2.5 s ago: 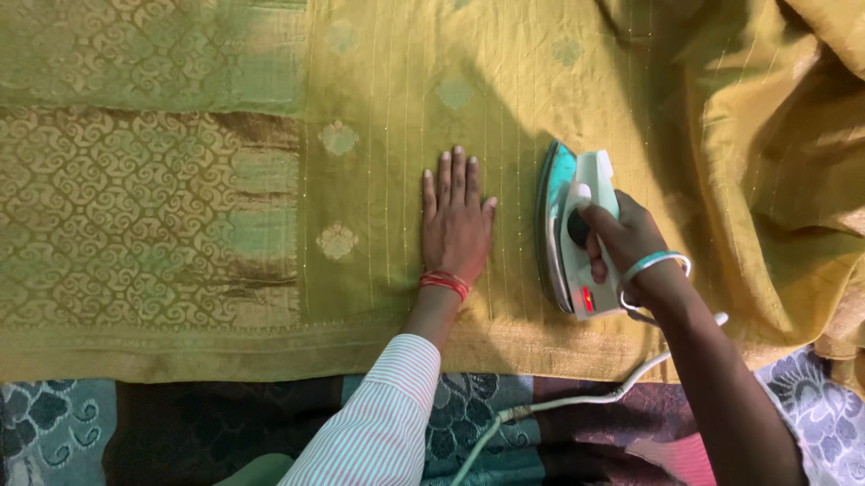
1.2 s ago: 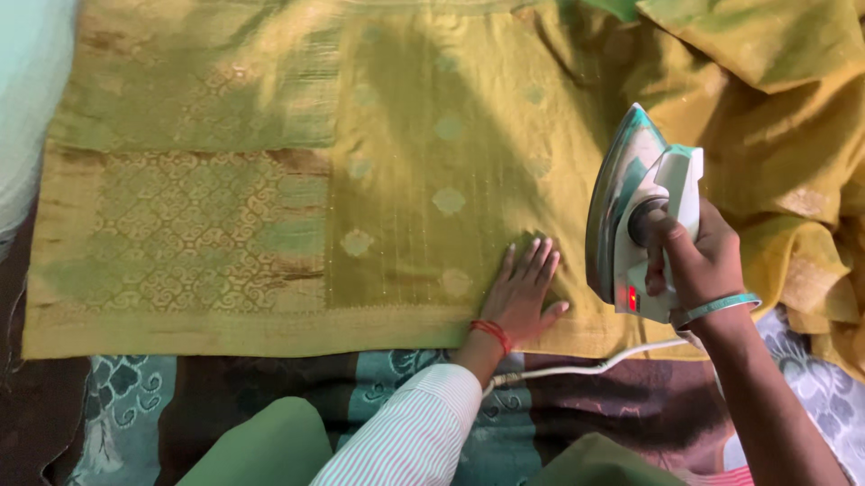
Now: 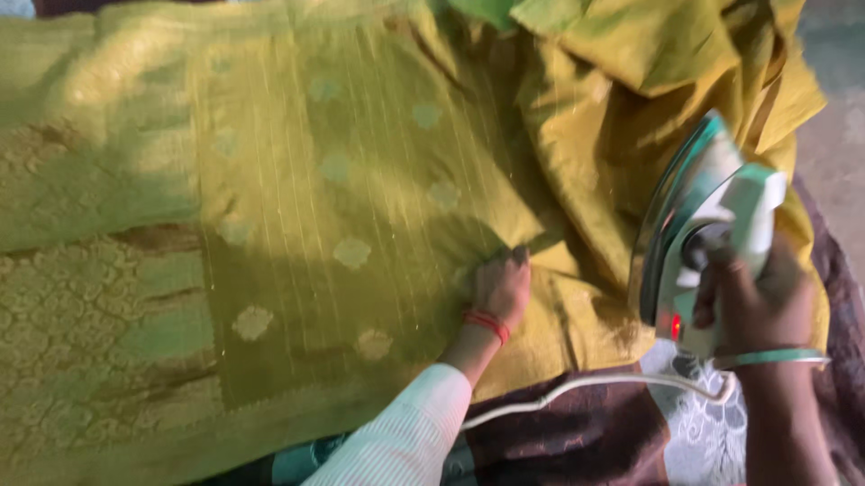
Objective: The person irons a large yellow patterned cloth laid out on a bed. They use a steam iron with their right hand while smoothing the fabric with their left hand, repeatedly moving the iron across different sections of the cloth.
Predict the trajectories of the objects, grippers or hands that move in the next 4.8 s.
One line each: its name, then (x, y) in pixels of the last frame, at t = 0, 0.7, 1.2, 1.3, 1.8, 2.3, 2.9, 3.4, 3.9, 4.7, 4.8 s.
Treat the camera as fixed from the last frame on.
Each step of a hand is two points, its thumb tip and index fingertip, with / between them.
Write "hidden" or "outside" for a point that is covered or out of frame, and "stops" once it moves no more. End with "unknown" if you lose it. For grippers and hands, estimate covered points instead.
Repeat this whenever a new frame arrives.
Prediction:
white and teal steam iron: (705, 240) (717, 229) (675, 196) (667, 194) (633, 204) (699, 220) (756, 269) (429, 348) (386, 307) (421, 321) (435, 319)
large yellow patterned cloth: (372, 209) (421, 213) (418, 224) (425, 221) (432, 218) (421, 180) (404, 217) (306, 268) stops
left hand: (522, 262)/(520, 261) (539, 179)/(525, 181) (418, 52)/(402, 49) (416, 46)/(406, 43) (458, 21)/outside (593, 270)/(572, 238) (594, 294)/(599, 292) (265, 356)/(251, 314) (314, 392)/(275, 345) (342, 410)/(316, 358) (347, 413)/(319, 359)
right hand: (716, 239)/(715, 253) (732, 235)/(728, 247) (699, 209)/(694, 211) (689, 206)/(685, 207) (651, 220)/(649, 224) (709, 247)/(709, 243) (783, 285)/(765, 264) (441, 322)/(420, 322) (385, 277)/(381, 279) (427, 294)/(424, 302) (438, 295)/(436, 302)

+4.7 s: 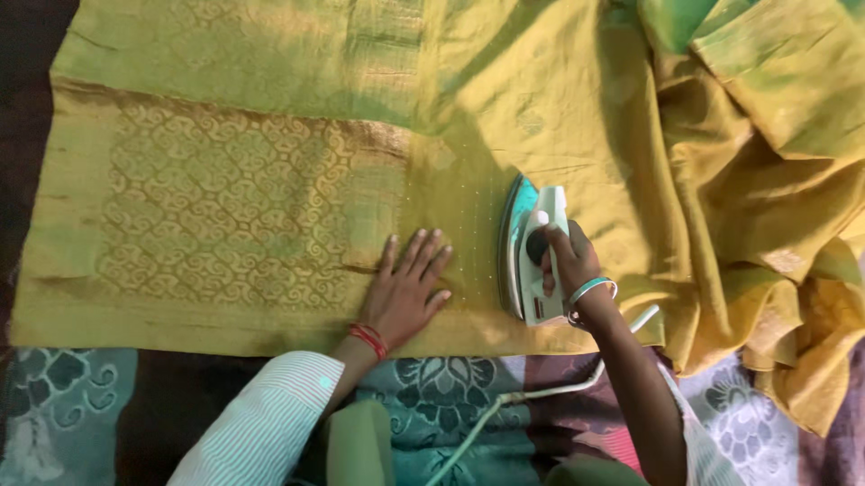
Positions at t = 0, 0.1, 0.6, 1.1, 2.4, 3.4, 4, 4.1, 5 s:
white and teal steam iron: (535, 250) (548, 253) (559, 263) (564, 243) (522, 243) (464, 280) (473, 271) (482, 268) (552, 263)
left hand: (450, 292)/(446, 245) (453, 296)/(447, 247) (467, 322)/(482, 298) (471, 320)/(484, 299) (439, 236)/(430, 192) (402, 243)/(386, 203) (415, 264)/(397, 219) (413, 270)/(392, 221) (470, 265)/(463, 216)
right hand: (553, 229)/(541, 237) (563, 233)/(552, 240) (571, 241)/(563, 249) (575, 222)/(567, 233) (530, 217)/(526, 234) (464, 254)/(465, 262) (476, 242)/(477, 255) (486, 235)/(485, 252) (561, 234)/(557, 250)

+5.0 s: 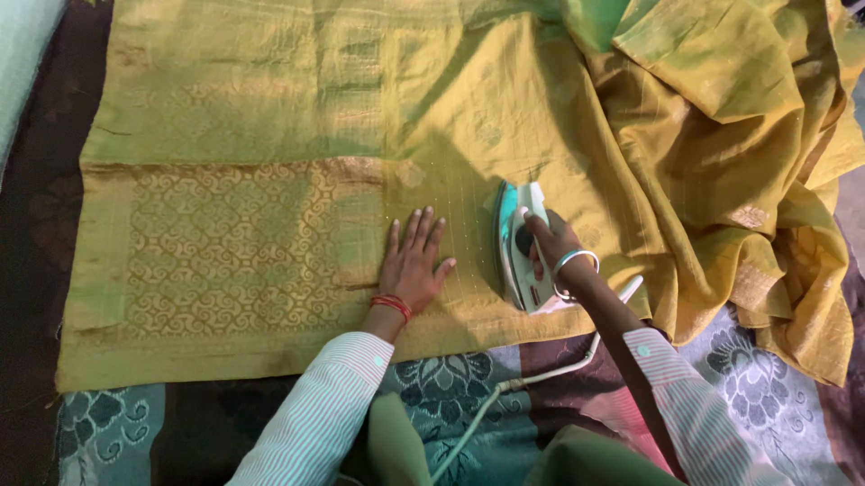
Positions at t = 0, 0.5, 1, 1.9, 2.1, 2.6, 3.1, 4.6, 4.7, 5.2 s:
white and teal steam iron: (526, 246) (566, 253) (598, 276) (512, 279) (494, 279) (471, 278) (477, 259) (455, 104) (459, 108) (500, 104)
left hand: (454, 262)/(440, 219) (454, 259)/(443, 217) (449, 259)/(439, 220) (448, 296)/(435, 282) (432, 295)/(421, 269) (427, 300)/(413, 266) (412, 286)/(410, 262) (378, 104)/(363, 74) stops
right hand: (528, 217)/(528, 234) (571, 220)/(568, 236) (614, 252)/(609, 269) (516, 254)/(513, 264) (498, 250)/(495, 262) (472, 244)/(472, 259) (476, 229)/(482, 240) (450, 71)/(458, 86) (459, 71)/(466, 86) (501, 69)/(507, 86)

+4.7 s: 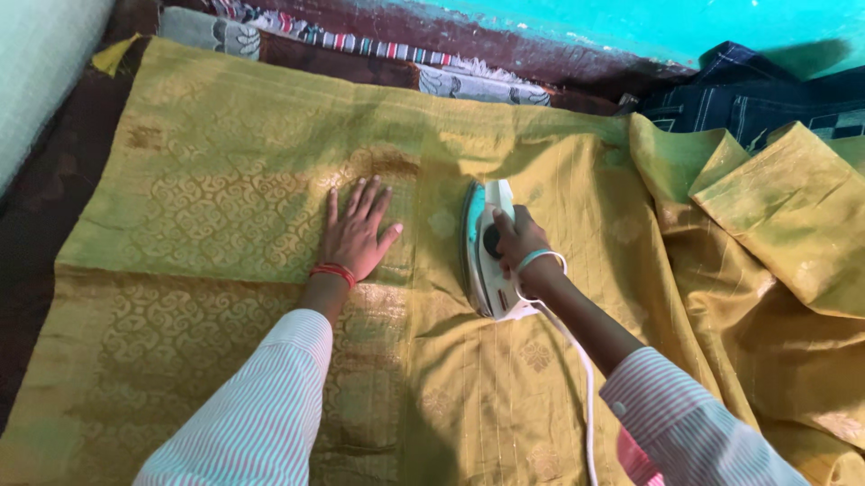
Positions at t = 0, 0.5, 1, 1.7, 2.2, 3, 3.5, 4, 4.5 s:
white and teal steam iron: (492, 248) (539, 248) (572, 262) (566, 364) (542, 385) (556, 359) (530, 397) (559, 363) (578, 388)
left hand: (400, 225)/(387, 186) (400, 223)/(387, 182) (402, 216)/(386, 176) (475, 465)/(499, 416) (459, 400)/(460, 341) (411, 277)/(379, 258) (467, 321)/(441, 277) (426, 355)/(412, 301) (446, 343)/(446, 297)
right hand: (497, 211)/(502, 222) (546, 213)/(549, 227) (577, 224)/(583, 237) (560, 353)/(571, 337) (537, 377)/(546, 357) (548, 351)/(565, 339) (521, 389)/(531, 372) (550, 348)/(565, 337) (571, 360)/(580, 363)

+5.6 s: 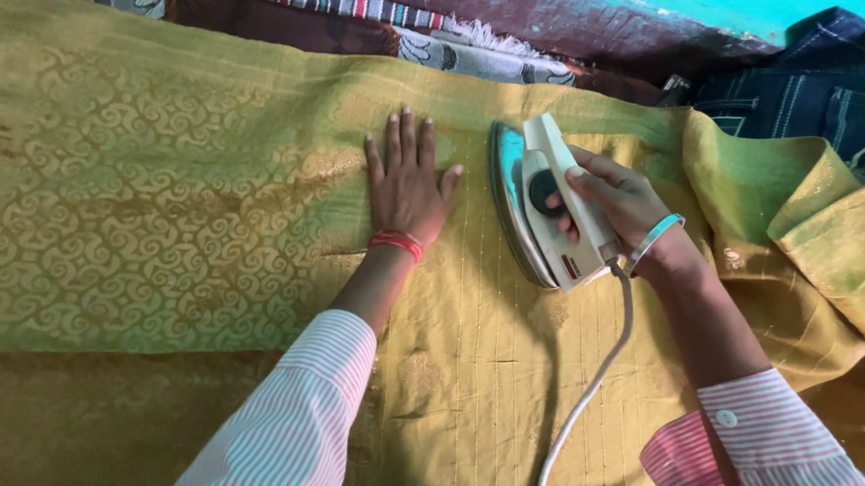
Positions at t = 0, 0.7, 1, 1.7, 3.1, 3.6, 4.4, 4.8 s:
white and teal steam iron: (547, 203) (487, 183) (479, 186) (453, 179) (546, 227) (564, 277) outside outside
left hand: (456, 166)/(422, 117) (381, 122)/(375, 97) (371, 118)/(375, 108) (358, 114)/(360, 98) (379, 138)/(350, 91) (441, 217)/(425, 161) (411, 395)/(390, 319) outside
right hand: (577, 172)/(558, 151) (498, 148)/(479, 129) (486, 152)/(469, 133) (455, 150)/(441, 129) (569, 200)/(563, 179) (584, 254)/(562, 231) (651, 485)/outside (627, 455)/(623, 471)

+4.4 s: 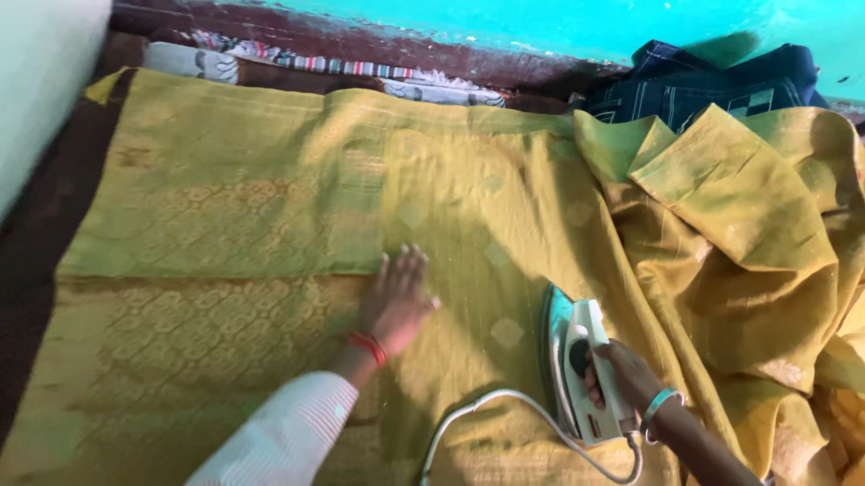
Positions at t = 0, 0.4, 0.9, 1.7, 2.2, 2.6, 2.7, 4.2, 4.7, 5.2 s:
white and teal steam iron: (584, 367) (563, 336) (479, 311) (410, 336) (394, 321) (394, 374) (393, 363) (334, 422) (284, 408) (262, 414)
left hand: (438, 299)/(420, 253) outside/(521, 461) (363, 370)/(344, 329) (353, 376)/(327, 333) (338, 376)/(313, 334) (334, 380)/(310, 337) (334, 382)/(310, 339) (143, 388)/(96, 364) (122, 407)/(73, 378) (59, 428)/(8, 422)
right hand: (600, 348)/(590, 360) (570, 309)/(571, 323) (482, 288)/(486, 301) (409, 306)/(414, 318) (390, 290)/(396, 302) (389, 346)/(392, 352) (388, 335)/(391, 343) (339, 431)/(336, 396) (283, 407)/(287, 383) (252, 421)/(257, 387)

